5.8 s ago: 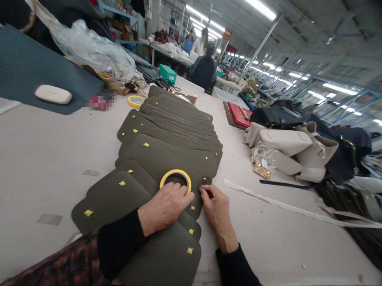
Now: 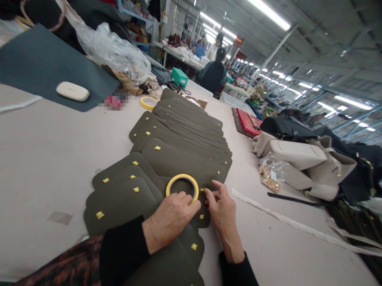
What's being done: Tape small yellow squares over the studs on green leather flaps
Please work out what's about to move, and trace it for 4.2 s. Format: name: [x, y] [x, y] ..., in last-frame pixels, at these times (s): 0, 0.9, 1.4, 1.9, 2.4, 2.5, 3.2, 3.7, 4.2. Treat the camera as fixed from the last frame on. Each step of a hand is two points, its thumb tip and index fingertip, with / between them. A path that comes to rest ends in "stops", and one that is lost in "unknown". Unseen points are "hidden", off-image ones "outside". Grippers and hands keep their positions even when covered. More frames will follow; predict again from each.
yellow tape roll: [182, 189] [186, 185] [191, 193] [193, 198] [194, 202] [190, 188] [179, 179] [180, 179] [188, 186]
green leather flap: [177, 166] [153, 191] [146, 189] [146, 189] [146, 189] [146, 189] [146, 189] hidden hidden
left hand: [190, 208]/[191, 212] [197, 203]/[203, 203] [200, 212]/[210, 193] [200, 221]/[211, 212] [204, 220]/[202, 227] [201, 209]/[201, 212] [190, 193]/[194, 192] [193, 192]/[197, 191] [199, 206]/[203, 207]
right hand: [209, 191]/[211, 183] [206, 206]/[202, 210] [217, 214]/[211, 205] [212, 223]/[205, 226] [215, 205]/[212, 210] [220, 202]/[218, 206] [206, 197]/[204, 193] [220, 202]/[220, 199] [212, 207]/[211, 212]

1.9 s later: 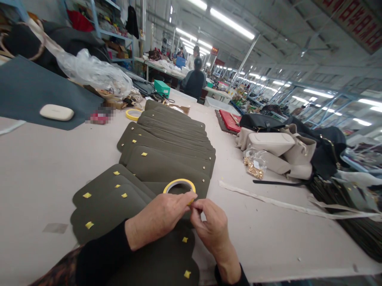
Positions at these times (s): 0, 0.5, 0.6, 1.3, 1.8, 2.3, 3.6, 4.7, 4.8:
yellow tape roll: [180, 191] [180, 193] [176, 183] [167, 179] [168, 178] [175, 183] [173, 183] [177, 182] [177, 182]
left hand: [187, 209]/[196, 200] [189, 206]/[189, 214] [187, 198]/[188, 202] [179, 189]/[182, 188] [180, 187]/[184, 186] [187, 198]/[190, 199] [183, 198]/[187, 199] [186, 196]/[188, 199] [187, 195]/[187, 199]
right hand: [197, 208]/[191, 212] [201, 195]/[199, 200] [205, 192]/[205, 196] [194, 191]/[192, 188] [205, 192]/[206, 190] [199, 197]/[200, 203] [197, 198]/[195, 204] [198, 199]/[192, 200] [198, 198]/[193, 198]

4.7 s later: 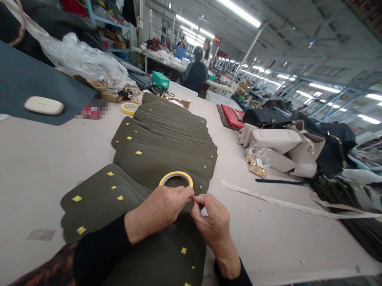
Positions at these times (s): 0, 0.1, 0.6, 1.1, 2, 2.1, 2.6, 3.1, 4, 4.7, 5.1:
yellow tape roll: [176, 184] [176, 183] [179, 185] [177, 185] [174, 176] [174, 175] [177, 182] [176, 183] [177, 186] [175, 182] [165, 174]
green leather flap: [162, 169] [162, 169] [162, 169] [162, 169] [156, 175] [154, 174] [154, 174] [154, 174] [154, 174] [154, 174] [144, 182]
green leather flap: hidden hidden hidden hidden hidden hidden hidden hidden [169, 161] [168, 161] [159, 166]
left hand: [185, 199]/[188, 202] [186, 197]/[187, 202] [187, 203]/[188, 205] [186, 203]/[187, 205] [185, 194]/[187, 197] [185, 192]/[190, 192] [186, 201]/[196, 187] [187, 196]/[188, 200] [185, 204]/[185, 207] [184, 199]/[184, 201] [178, 185]/[179, 187]
right hand: [198, 203]/[193, 204] [198, 201]/[194, 201] [203, 188]/[202, 191] [202, 188]/[204, 182] [196, 199]/[191, 203] [196, 199]/[190, 200] [194, 200]/[188, 202] [200, 199]/[195, 199] [201, 186]/[199, 190] [203, 188]/[199, 186] [201, 192]/[196, 194]

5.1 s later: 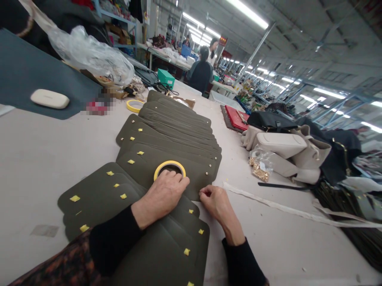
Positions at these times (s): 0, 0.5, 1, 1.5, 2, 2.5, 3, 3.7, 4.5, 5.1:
yellow tape roll: [170, 173] [179, 177] [184, 184] [180, 180] [180, 184] [179, 184] [179, 183] [179, 181] [180, 183] [181, 184]
left hand: [183, 186]/[183, 187] [190, 195]/[195, 194] [192, 203]/[201, 192] [192, 195]/[190, 202] [188, 202]/[188, 205] [188, 203]/[188, 205] [185, 199]/[188, 203] [192, 199]/[200, 190] [192, 198]/[192, 203] [188, 203]/[190, 206]
right hand: [205, 193]/[199, 195] [205, 200]/[199, 199] [202, 203]/[195, 205] [198, 196]/[196, 199] [205, 184]/[204, 187] [207, 185]/[212, 179] [204, 186]/[201, 186] [201, 199]/[197, 190] [202, 202]/[198, 202] [208, 186]/[206, 190]

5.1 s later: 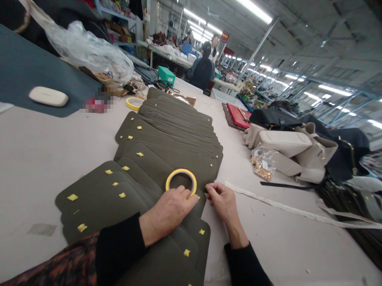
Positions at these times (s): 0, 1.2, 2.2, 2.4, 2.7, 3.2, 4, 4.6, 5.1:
yellow tape roll: [181, 184] [176, 169] [182, 183] [184, 184] [181, 183] [186, 180] [182, 183] stops
green leather flap: [173, 161] [172, 161] [163, 171] [163, 171] [163, 171] [163, 171] [163, 171] hidden hidden
green leather flap: hidden hidden hidden hidden hidden [175, 161] [175, 161] [168, 166] [161, 175]
left hand: [188, 203]/[189, 206] [187, 186]/[188, 189] [192, 200]/[202, 185] [191, 203]/[201, 192] [193, 199]/[192, 203] [197, 201]/[197, 203] [191, 201]/[191, 204] [192, 194]/[194, 198] [194, 197]/[206, 180]
right hand: [208, 186]/[206, 190] [208, 184]/[203, 184] [203, 203]/[197, 199] [202, 204]/[197, 207] [204, 203]/[199, 203] [212, 188]/[210, 189] [213, 187]/[212, 185] [206, 191]/[202, 194] [204, 197]/[198, 192]

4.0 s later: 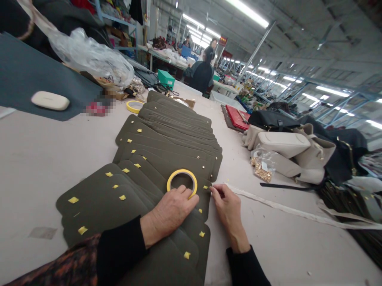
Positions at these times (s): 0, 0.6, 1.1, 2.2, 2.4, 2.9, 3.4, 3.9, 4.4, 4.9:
yellow tape roll: [182, 184] [182, 179] [183, 182] [173, 178] [172, 180] [171, 180] [173, 181] [174, 171] [176, 178] [175, 179]
green leather flap: [174, 164] [168, 168] [161, 177] hidden hidden hidden hidden hidden hidden hidden
green leather flap: hidden hidden hidden [163, 162] [163, 162] [163, 162] [162, 164] [157, 168] stops
left hand: [190, 202]/[191, 205] [192, 196]/[193, 200] [193, 199]/[205, 181] [184, 197]/[185, 199] [183, 198]/[183, 200] [182, 198]/[182, 199] [183, 197]/[183, 200] [185, 190]/[188, 192] [188, 192]/[197, 174] [187, 192]/[188, 195]
right hand: [213, 188]/[212, 186] [205, 192]/[201, 196] [204, 199]/[198, 193] [203, 189]/[203, 190] [200, 190]/[199, 193] [199, 189]/[201, 181] [198, 192]/[193, 193] [197, 196]/[192, 202] [199, 196]/[193, 188] [198, 195]/[192, 194]

